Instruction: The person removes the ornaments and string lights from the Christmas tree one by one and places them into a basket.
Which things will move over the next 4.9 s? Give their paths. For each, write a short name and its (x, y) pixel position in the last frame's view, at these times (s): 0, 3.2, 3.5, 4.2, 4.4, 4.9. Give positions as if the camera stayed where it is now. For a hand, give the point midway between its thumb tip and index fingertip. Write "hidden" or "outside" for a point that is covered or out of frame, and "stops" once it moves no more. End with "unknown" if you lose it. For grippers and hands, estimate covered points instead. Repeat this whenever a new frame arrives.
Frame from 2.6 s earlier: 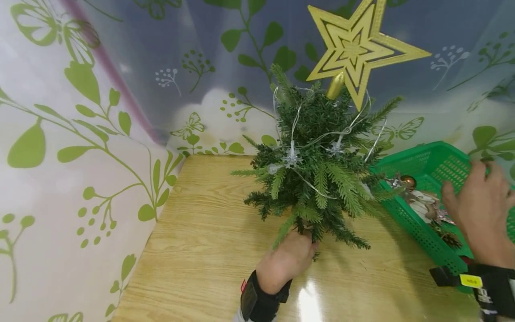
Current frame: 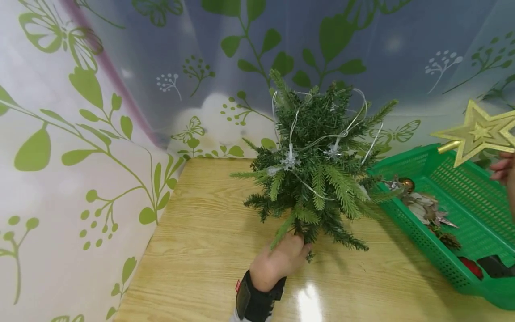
gold star tree topper: (480, 132) (428, 212) stops
string lights with snowflake bulbs: (319, 143) (325, 147) (323, 124) (326, 134) (326, 136) (295, 132)
left hand: (301, 252) (252, 216) (262, 209) (268, 213) (268, 213) (264, 209)
right hand: (494, 152) (329, 151) (343, 119) unknown

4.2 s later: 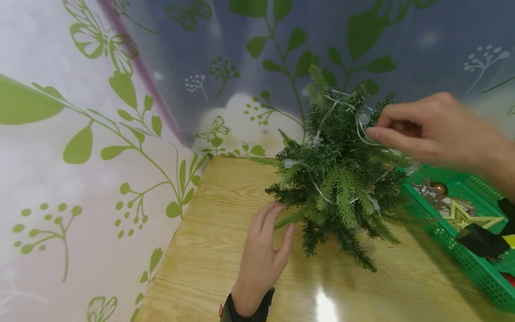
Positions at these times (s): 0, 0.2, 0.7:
string lights with snowflake bulbs: (351, 135) (351, 138) (317, 133)

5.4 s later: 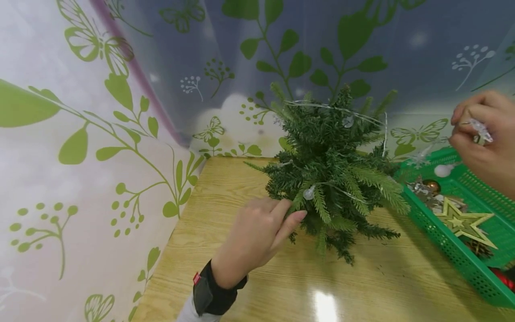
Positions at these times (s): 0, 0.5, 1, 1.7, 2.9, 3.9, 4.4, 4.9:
string lights with snowflake bulbs: (385, 127) (381, 124) (385, 126) (378, 104) (372, 139) (367, 107) (343, 143) (348, 144)
left hand: (292, 218) (302, 225) (301, 226) (303, 223) (299, 222) (297, 226) (302, 228) (284, 193)
right hand: (458, 133) (426, 138) (421, 141) (420, 111) (374, 153) (416, 117) (350, 156) (358, 156)

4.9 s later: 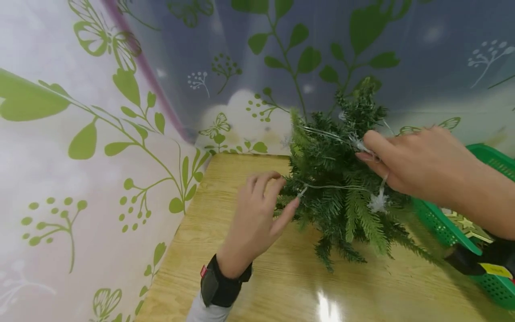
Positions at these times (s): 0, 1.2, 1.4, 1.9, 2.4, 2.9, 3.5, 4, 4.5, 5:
string lights with snowflake bulbs: (360, 146) (422, 167) (425, 166) (419, 158) (404, 160) (415, 170) (422, 183) (457, 167) (439, 144) (436, 147)
small artificial Christmas tree: (348, 174) (354, 175) stops
left hand: (292, 194) (323, 236) (325, 237) (323, 236) (318, 222) (305, 154) (296, 166) (292, 178) stops
right hand: (371, 158) (419, 132) (397, 130) (390, 155) (397, 155) (397, 155) (395, 169) (409, 169) (405, 155) (429, 131)

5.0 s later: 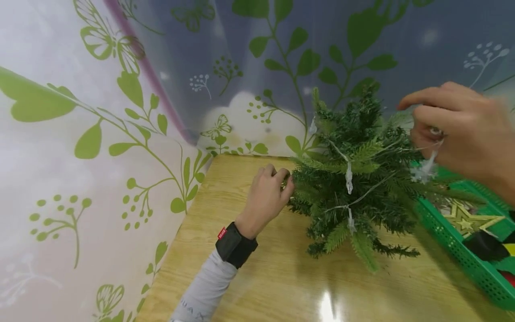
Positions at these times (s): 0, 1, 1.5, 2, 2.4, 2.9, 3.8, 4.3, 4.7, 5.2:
string lights with snowflake bulbs: (429, 148) (427, 139) (408, 151) (393, 161) (402, 165) (406, 172) (433, 176) (449, 173) (462, 170) (446, 161)
small artificial Christmas tree: (354, 174) (354, 176) (357, 175) (350, 170) (342, 166) (344, 167) (343, 169) (341, 163) stops
left hand: (289, 177) (287, 179) (286, 181) (283, 193) (285, 193) (283, 163) (281, 177) (283, 179) (284, 181) (284, 184)
right hand: (422, 132) (436, 124) unknown

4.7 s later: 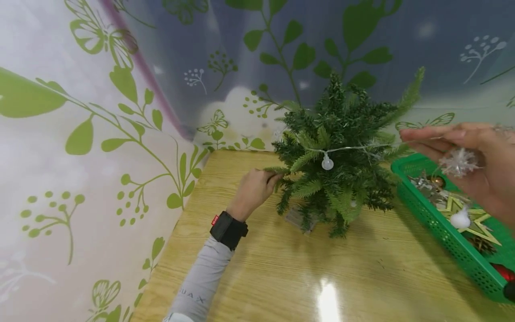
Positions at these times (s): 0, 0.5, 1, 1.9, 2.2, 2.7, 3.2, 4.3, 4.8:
string lights with snowflake bulbs: (457, 162) (441, 153) (417, 171) (436, 162) (432, 163) (446, 152) (441, 156) (406, 174) (409, 175)
left hand: (280, 177) (280, 180) (278, 190) (272, 171) (288, 179) (295, 196) (290, 203) (298, 223) (327, 261)
right hand: (429, 144) (419, 140) (389, 173) (408, 135) (391, 158) (415, 157) (396, 149) (386, 169) (386, 162)

